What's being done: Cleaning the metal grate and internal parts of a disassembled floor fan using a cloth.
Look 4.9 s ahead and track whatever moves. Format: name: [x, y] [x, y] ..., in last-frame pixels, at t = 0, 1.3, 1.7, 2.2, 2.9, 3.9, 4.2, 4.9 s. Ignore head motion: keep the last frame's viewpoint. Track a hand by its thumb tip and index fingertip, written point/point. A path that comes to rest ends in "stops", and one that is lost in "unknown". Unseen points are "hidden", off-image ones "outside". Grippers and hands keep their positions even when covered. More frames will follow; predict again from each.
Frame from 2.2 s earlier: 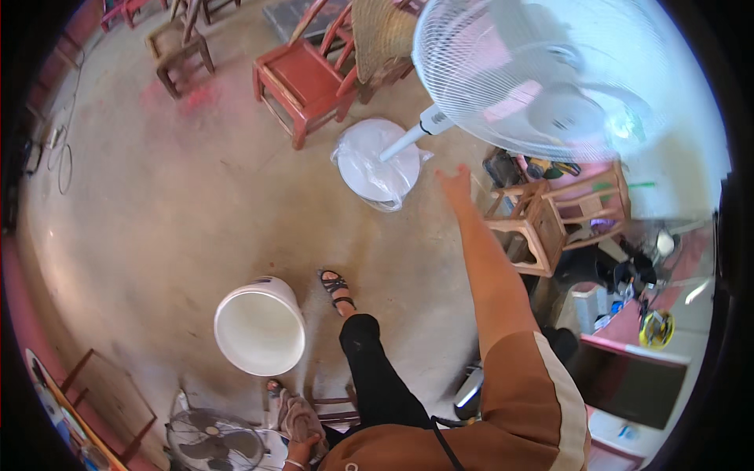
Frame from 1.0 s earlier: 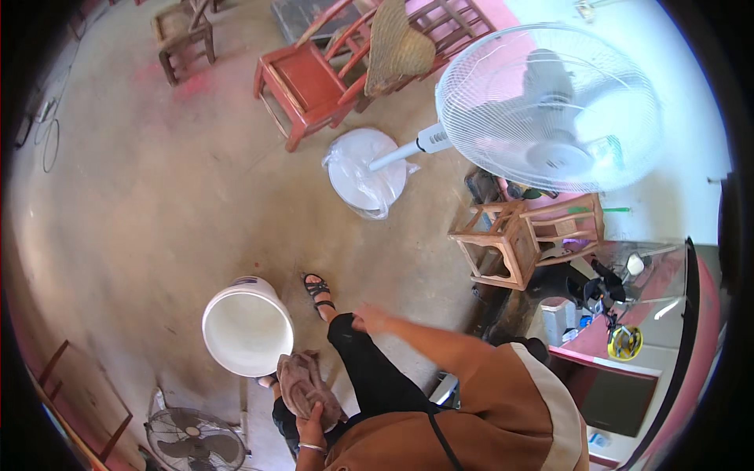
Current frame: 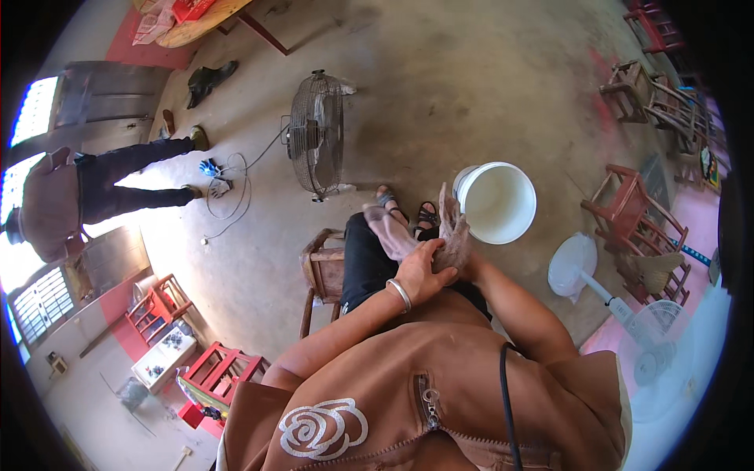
brownish-pink cloth: [436, 238] [385, 196] [355, 203] [306, 133] [326, 157] [330, 141] [330, 144] [328, 132]
metal floor fan with wire cage: [318, 134] [308, 140] [310, 146] [303, 150] stops
left hand: [452, 273]/[442, 244] [254, 128]/[264, 132] [280, 128]/[261, 118] [289, 137]/[261, 129] stops
right hand: [447, 229]/[432, 219] [384, 187]/[385, 174] [359, 199]/[355, 194] [309, 146]/[311, 138] [325, 171]/[325, 163] [319, 132]/[323, 119] [318, 136]/[325, 127] [317, 125]/[330, 113]

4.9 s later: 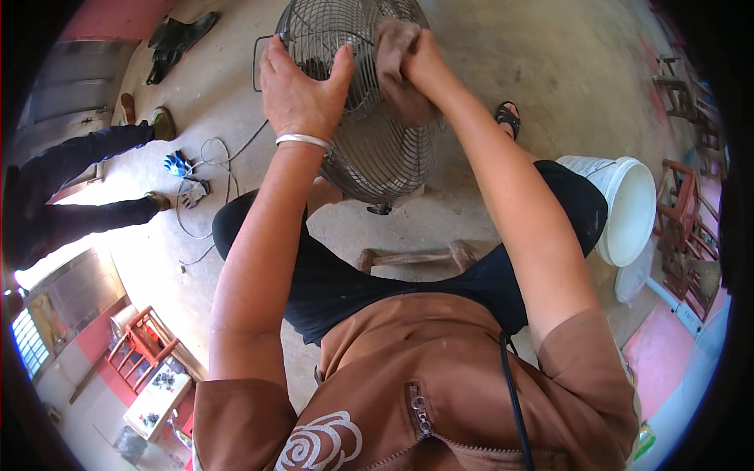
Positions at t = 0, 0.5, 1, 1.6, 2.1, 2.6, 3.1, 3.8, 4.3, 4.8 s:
brownish-pink cloth: [399, 71] [433, 70] [385, 51] [382, 77] [379, 87] [384, 108] [373, 94] [374, 61] [393, 29] [382, 35]
metal floor fan with wire cage: [356, 97] [359, 81] [330, 73] [356, 85] [356, 83] [352, 87] [357, 82] [350, 85] [359, 79] [354, 78]
left hand: [344, 52]/[269, 41] [360, 51]/[285, 36] [338, 57]/[269, 47] [336, 55]/[269, 44] [330, 55]/[262, 46] [330, 52]/[261, 45] [326, 53]/[258, 46] [325, 59]/[260, 49] [335, 54]/[269, 43] [326, 56]/[257, 47]
right hand: [384, 51]/[404, 39] [421, 48]/[408, 37] [384, 38]/[381, 34] [377, 60]/[407, 44] [367, 72]/[396, 51] [374, 107]/[396, 75] [365, 90]/[396, 67] [372, 43]/[386, 43] [392, 18]/[415, 11] [373, 40]/[397, 21]

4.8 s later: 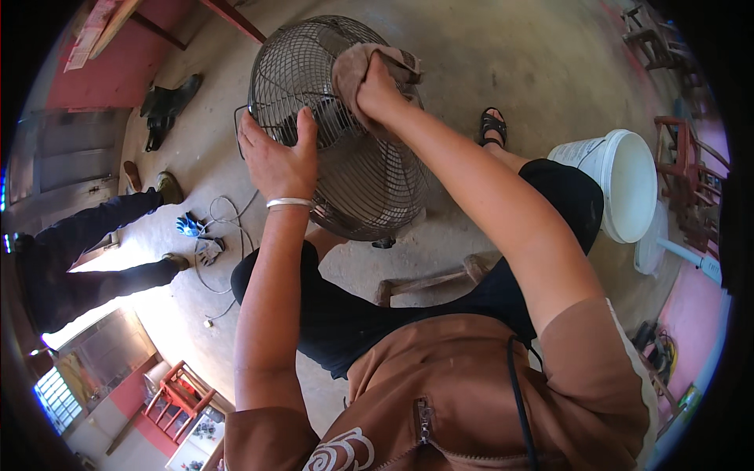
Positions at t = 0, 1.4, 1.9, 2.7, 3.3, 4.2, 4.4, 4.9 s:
brownish-pink cloth: [358, 75] [360, 127] [374, 119] [402, 112] [413, 236] [369, 232] [383, 203] [371, 61]
metal floor fan with wire cage: [337, 127] [346, 127] [349, 127] [353, 127] [347, 131] [338, 133] [343, 131] [335, 120]
left hand: [307, 111]/[244, 112] [306, 111]/[249, 110] [296, 111]/[237, 113] [301, 108]/[242, 109] [283, 109]/[243, 107] [260, 121]/[247, 107] [262, 124]/[250, 108] [309, 122]/[261, 114]
right hand: [350, 82]/[369, 58] [342, 151]/[350, 112] [345, 137]/[343, 111] [350, 128]/[353, 104] [334, 173]/[333, 154] [331, 146]/[342, 132] [376, 162]/[383, 155] [357, 9]/[368, 13]

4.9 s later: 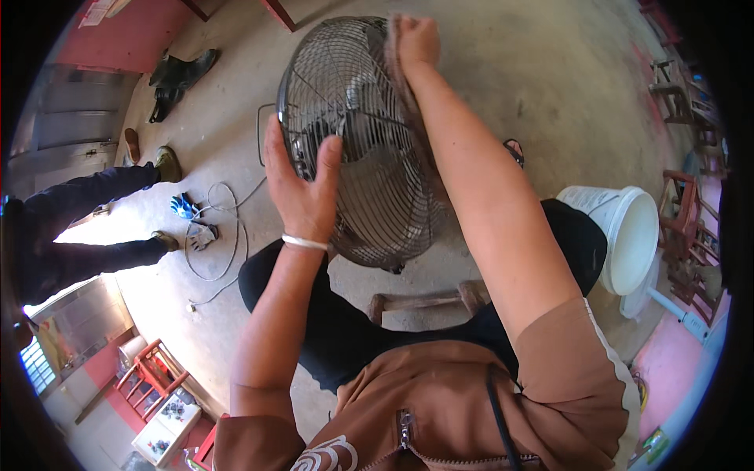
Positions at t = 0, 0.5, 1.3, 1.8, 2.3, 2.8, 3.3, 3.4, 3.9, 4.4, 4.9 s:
brownish-pink cloth: [398, 77] [406, 84] [360, 56] [405, 39] [381, 164] [444, 107] [354, 51] [368, 31] [329, 26] [368, 25] [439, 162]
metal floor fan with wire cage: [359, 144] [328, 137] [301, 151] [311, 150] [320, 154] [338, 136] [342, 128] [343, 122] [342, 125] [352, 116] [362, 115]
left hand: [331, 142]/[276, 122] [341, 150]/[274, 121] [343, 153]/[275, 123] [311, 150]/[281, 127] [262, 157]/[275, 125] [345, 162]/[265, 129] [331, 168]/[256, 135] [331, 169]/[255, 136] [334, 178]/[256, 143] [326, 174]/[252, 146] [333, 176]/[258, 142]
right hand: [394, 18]/[404, 24] [384, 28]/[399, 30] [311, 44]/[324, 28] [386, 9]/[384, 12] [364, 215]/[365, 194] [430, 50]/[438, 48] [364, 37]/[363, 28] [379, 20]/[380, 18] [306, 27]/[309, 26] [377, 13]/[377, 19] [438, 153]/[441, 147]

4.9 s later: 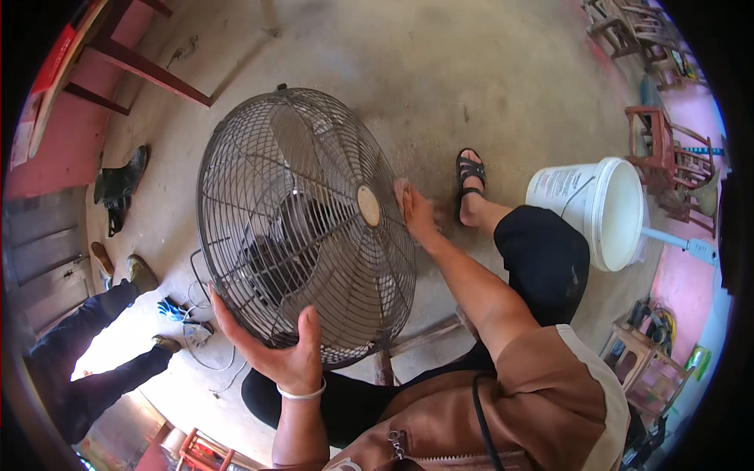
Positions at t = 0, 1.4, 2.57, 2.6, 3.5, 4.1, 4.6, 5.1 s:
brownish-pink cloth: [408, 200] [403, 137] [362, 213] [359, 207] [382, 186] [373, 185] [418, 241] [419, 258]
metal floor fan with wire cage: [306, 226] [329, 224] [318, 228] [318, 228] [318, 235] [308, 245] [310, 255] [314, 258]
left hand: [299, 308]/[214, 294] [262, 306]/[197, 290] [263, 304]/[198, 290] [263, 304]/[198, 290] [270, 293]/[208, 281] [264, 291]/[204, 283] [262, 288]/[202, 280] [261, 282]/[200, 278]
right hand: [404, 192]/[406, 183] [346, 128]/[351, 110] [292, 138]/[305, 119] [313, 136]/[326, 119] [324, 137]/[334, 124] [287, 204]/[296, 185] [367, 279]/[372, 271] [364, 287]/[369, 277]

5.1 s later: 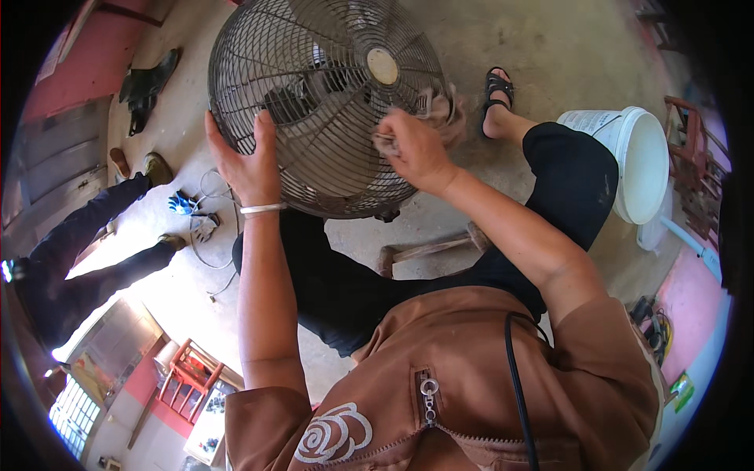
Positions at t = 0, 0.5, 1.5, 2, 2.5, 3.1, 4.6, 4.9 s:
brownish-pink cloth: [431, 115] [424, 130] [438, 102] [425, 142] [383, 151] [452, 138] [403, 27] [420, 40]
metal floor fan with wire cage: [325, 101] [327, 111] [327, 109] [330, 108] [331, 102] [337, 90] [337, 84] [337, 82]
left hand: [266, 114]/[208, 115] [268, 109]/[211, 110] [260, 111]/[208, 114] [261, 104]/[209, 109] [257, 103]/[213, 108] [247, 118]/[205, 118] [240, 132]/[202, 130] [245, 131]/[203, 127]
right hand: [371, 140]/[378, 125] [372, 161]/[375, 149] [393, 105]/[397, 79] [366, 180]/[366, 162] [300, 160]/[303, 137] [411, 123]/[422, 101] [410, 40]/[415, 25] [420, 49]/[425, 34]

